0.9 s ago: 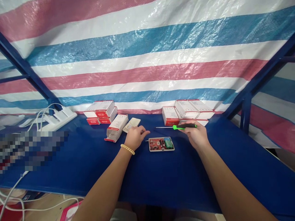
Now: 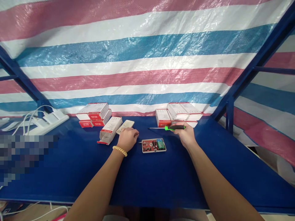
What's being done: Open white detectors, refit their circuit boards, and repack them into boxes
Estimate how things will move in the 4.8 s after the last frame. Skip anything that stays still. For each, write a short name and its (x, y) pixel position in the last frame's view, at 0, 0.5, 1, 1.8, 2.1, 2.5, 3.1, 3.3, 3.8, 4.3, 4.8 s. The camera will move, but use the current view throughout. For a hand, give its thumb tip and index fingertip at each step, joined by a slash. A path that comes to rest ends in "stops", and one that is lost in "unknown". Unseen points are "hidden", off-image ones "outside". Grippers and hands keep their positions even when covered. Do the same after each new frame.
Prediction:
red circuit board with battery: (151, 145) (151, 145) (151, 145) (151, 145) (150, 145) (151, 145) (151, 144) (151, 144) (151, 144) (151, 140) (161, 147)
white detector base shell: (154, 146) (154, 146) (154, 146) (154, 146) (153, 146) (153, 145) (153, 145) (153, 145) (153, 145) (154, 141) (150, 139)
left hand: (137, 134)/(138, 135) (137, 134)/(138, 135) (141, 135)/(139, 138) (141, 136)/(146, 135) (146, 145)/(149, 140) (149, 154)/(150, 140) (150, 155)/(149, 141) (150, 155)/(149, 141) (150, 154)/(149, 140) (150, 151)/(149, 137) (149, 149)/(147, 135)
right hand: (174, 130)/(175, 125) (174, 130)/(175, 125) (173, 133)/(173, 129) (166, 131)/(166, 130) (155, 146)/(154, 137) (156, 154)/(152, 139) (158, 150)/(157, 137) (158, 149)/(157, 137) (158, 140)/(158, 135) (164, 129)/(165, 128) (158, 149)/(158, 141)

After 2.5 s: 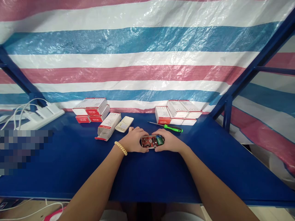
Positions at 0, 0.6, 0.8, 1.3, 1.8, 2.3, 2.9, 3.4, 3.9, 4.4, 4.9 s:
red circuit board with battery: (150, 142) (150, 141) (150, 141) (150, 141) (151, 137) (160, 144) (165, 133) (154, 134) (155, 129) (155, 128) (164, 123)
white detector base shell: (152, 142) (152, 142) (152, 142) (153, 142) (154, 138) (150, 136) (153, 140) (154, 143) stops
left hand: (148, 151)/(149, 137) (149, 152)/(148, 138) (149, 151)/(148, 138) (149, 151)/(148, 137) (149, 148)/(148, 134) (148, 146)/(147, 132) (150, 151)/(148, 133) (152, 133)/(151, 134) (149, 130)/(147, 128) (147, 129)/(147, 127) (133, 121)/(135, 122)
right hand: (155, 151)/(151, 136) (158, 147)/(156, 134) (158, 146)/(156, 134) (158, 137)/(158, 132) (164, 126)/(165, 125) (157, 146)/(158, 138) (160, 132)/(160, 131) (152, 138)/(154, 130) (157, 133)/(159, 131) (158, 131)/(157, 128) (170, 121)/(171, 122)

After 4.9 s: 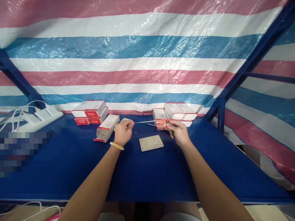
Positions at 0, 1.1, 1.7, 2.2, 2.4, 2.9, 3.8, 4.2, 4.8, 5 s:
red circuit board with battery: (162, 125) (156, 126) (153, 130) (147, 129) (148, 130) (157, 123) (155, 126) (155, 127) stops
white detector cover: (123, 123) (123, 123) (123, 123) (123, 123) (123, 123) (123, 123) (125, 123) (125, 124) (127, 124) (129, 125)
left hand: (132, 123)/(134, 124) (143, 129)/(143, 122) (148, 134)/(146, 123) (147, 133)/(146, 124) (149, 134)/(148, 124) (129, 123)/(129, 117) (126, 128)/(125, 124) (125, 128)/(126, 127) (126, 129)/(128, 130) (127, 128)/(128, 129)
right hand: (166, 123)/(168, 123) (160, 123)/(160, 118) (157, 126)/(156, 121) (158, 128)/(157, 125) (154, 131)/(153, 129) (162, 122)/(164, 127) (160, 125)/(161, 128) (159, 126)/(160, 129) stops

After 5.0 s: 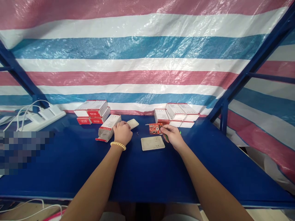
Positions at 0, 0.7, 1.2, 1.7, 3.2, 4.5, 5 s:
red circuit board with battery: (156, 129) (154, 138) (154, 139) (154, 132) (152, 137) (149, 139) (150, 138)
white detector base shell: (153, 143) (153, 143) (153, 143) (151, 132) (152, 136) (153, 138) (153, 139)
left hand: (129, 129)/(130, 129) (137, 133)/(139, 127) (146, 150)/(149, 133) (148, 139)/(147, 124) (151, 145)/(154, 134) (149, 147)/(152, 133) (148, 146)/(155, 139)
right hand: (160, 127)/(162, 131) (158, 134)/(160, 138) (158, 135)/(160, 139) (158, 130)/(158, 133) (156, 133)/(155, 134) (156, 132)/(160, 124) (156, 131)/(158, 125)

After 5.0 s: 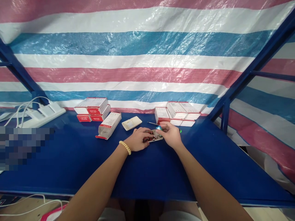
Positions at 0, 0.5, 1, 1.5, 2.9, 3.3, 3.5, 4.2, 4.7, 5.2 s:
green and black screwdriver: (165, 126) (165, 126) (165, 126) (165, 126) (165, 126) (165, 126) (165, 126) (166, 127) (158, 127) (158, 126)
left hand: (148, 144)/(155, 137) (148, 144)/(154, 138) (148, 145)/(154, 138) (147, 144)/(153, 138) (132, 127)/(128, 119) (133, 127)/(136, 125) (137, 130)/(140, 130) (139, 124)/(139, 124) (137, 120)/(135, 120) (137, 121)/(136, 121)
right hand: (156, 129)/(159, 123) (158, 128)/(158, 128) (157, 131)/(156, 129) (155, 133)/(153, 130) (157, 135)/(157, 131) (156, 145)/(153, 133) (156, 146)/(153, 133) (167, 129)/(170, 126) (163, 129)/(161, 124) (162, 129)/(161, 125)

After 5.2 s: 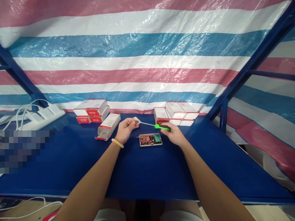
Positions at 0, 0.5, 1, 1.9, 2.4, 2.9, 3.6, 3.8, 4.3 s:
green and black screwdriver: (158, 126) (157, 126) (164, 122) (154, 120) (152, 121) (148, 121) (145, 123) (147, 121) (149, 122)
left hand: (136, 121)/(135, 122) (136, 120)/(135, 122) (141, 124)/(141, 128) (146, 147)/(146, 135) stops
right hand: (161, 129)/(160, 125) (161, 129)/(160, 124) (172, 117)/(175, 115) (153, 110)/(158, 106) (150, 111)/(155, 107) (141, 114)/(147, 107) (139, 113)/(144, 109) (139, 112)/(147, 110) (147, 109)/(152, 109)

